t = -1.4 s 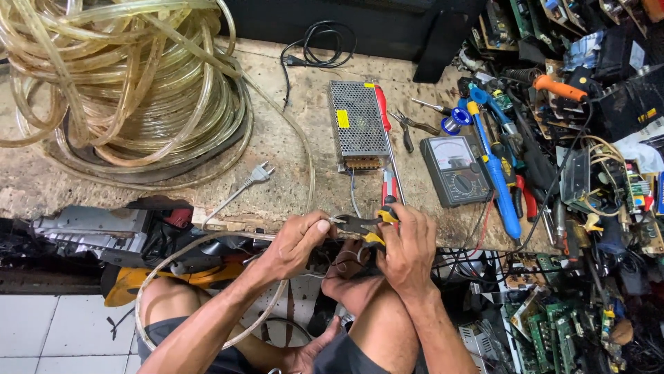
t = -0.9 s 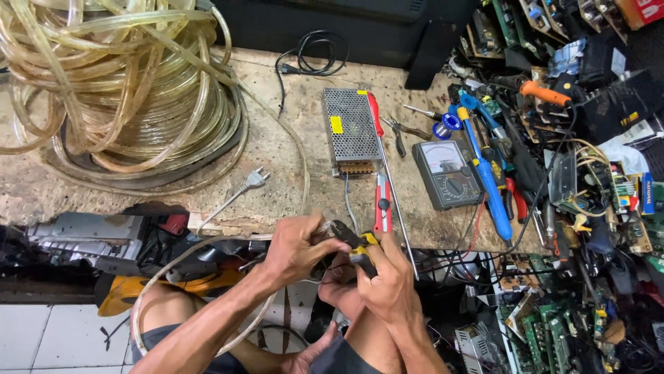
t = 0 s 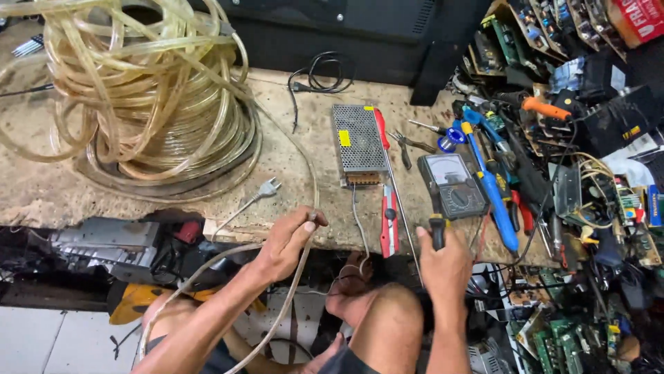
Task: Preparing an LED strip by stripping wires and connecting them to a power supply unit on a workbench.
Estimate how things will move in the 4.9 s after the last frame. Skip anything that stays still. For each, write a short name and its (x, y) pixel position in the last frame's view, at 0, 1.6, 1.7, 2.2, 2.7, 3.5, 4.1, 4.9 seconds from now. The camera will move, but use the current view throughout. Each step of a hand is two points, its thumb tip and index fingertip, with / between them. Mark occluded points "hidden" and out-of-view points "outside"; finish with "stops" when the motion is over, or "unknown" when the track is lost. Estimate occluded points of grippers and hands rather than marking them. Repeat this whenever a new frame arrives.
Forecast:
translucent LED strip: (282, 237) hidden (269, 173) (277, 223) (288, 218) (281, 221) (281, 220) (273, 234)
right hand: (423, 229)/(433, 237) (333, 240)/(337, 223) (329, 234)/(331, 219) (329, 220)/(328, 203) (322, 224)/(328, 206) (327, 222)/(324, 216) (323, 218)/(321, 213) (319, 241)/(313, 240)

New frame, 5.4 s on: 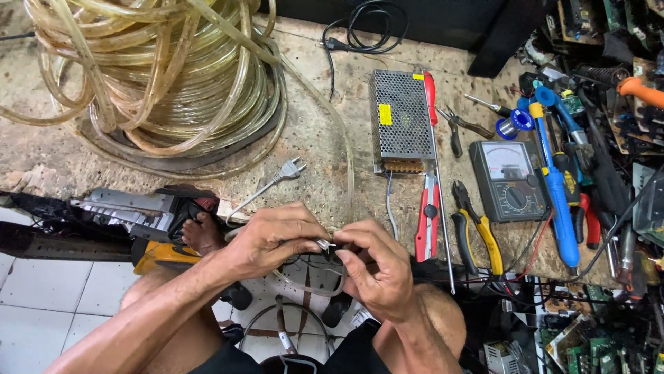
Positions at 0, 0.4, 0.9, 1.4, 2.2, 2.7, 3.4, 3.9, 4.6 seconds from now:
translucent LED strip: (285, 235) (288, 236) (302, 231) (315, 238) (312, 238) (304, 234) (305, 231) (311, 233) (323, 225)
left hand: (318, 250)/(330, 237) (320, 250)/(333, 237) (334, 241)/(336, 226) (340, 243)/(350, 236) (345, 239)/(352, 230) (343, 233)/(347, 224) (335, 230)/(344, 222) (341, 234)/(349, 221) (345, 228)/(353, 219)
right hand: (341, 252)/(338, 236) (338, 250)/(336, 239) (354, 237)/(354, 239) (380, 231)/(369, 238) (365, 241)/(364, 236) (383, 237)/(384, 232) (356, 234)/(355, 215) (369, 226)/(367, 229) (394, 215)/(380, 235)

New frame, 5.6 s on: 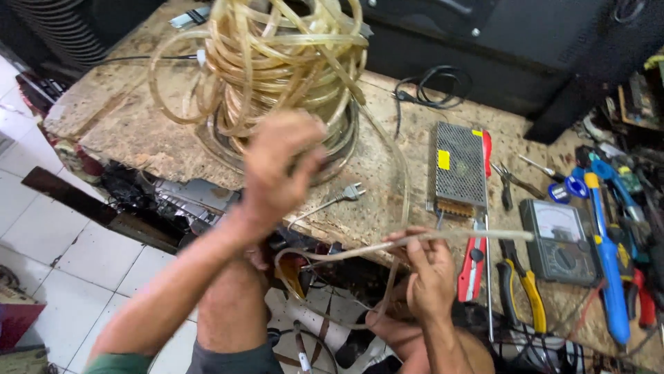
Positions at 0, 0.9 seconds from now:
translucent LED strip: (425, 237) (341, 180)
left hand: (331, 148)/(329, 134) (337, 85)/(295, 43)
right hand: (411, 240)/(409, 231) (336, 181)/(326, 180)

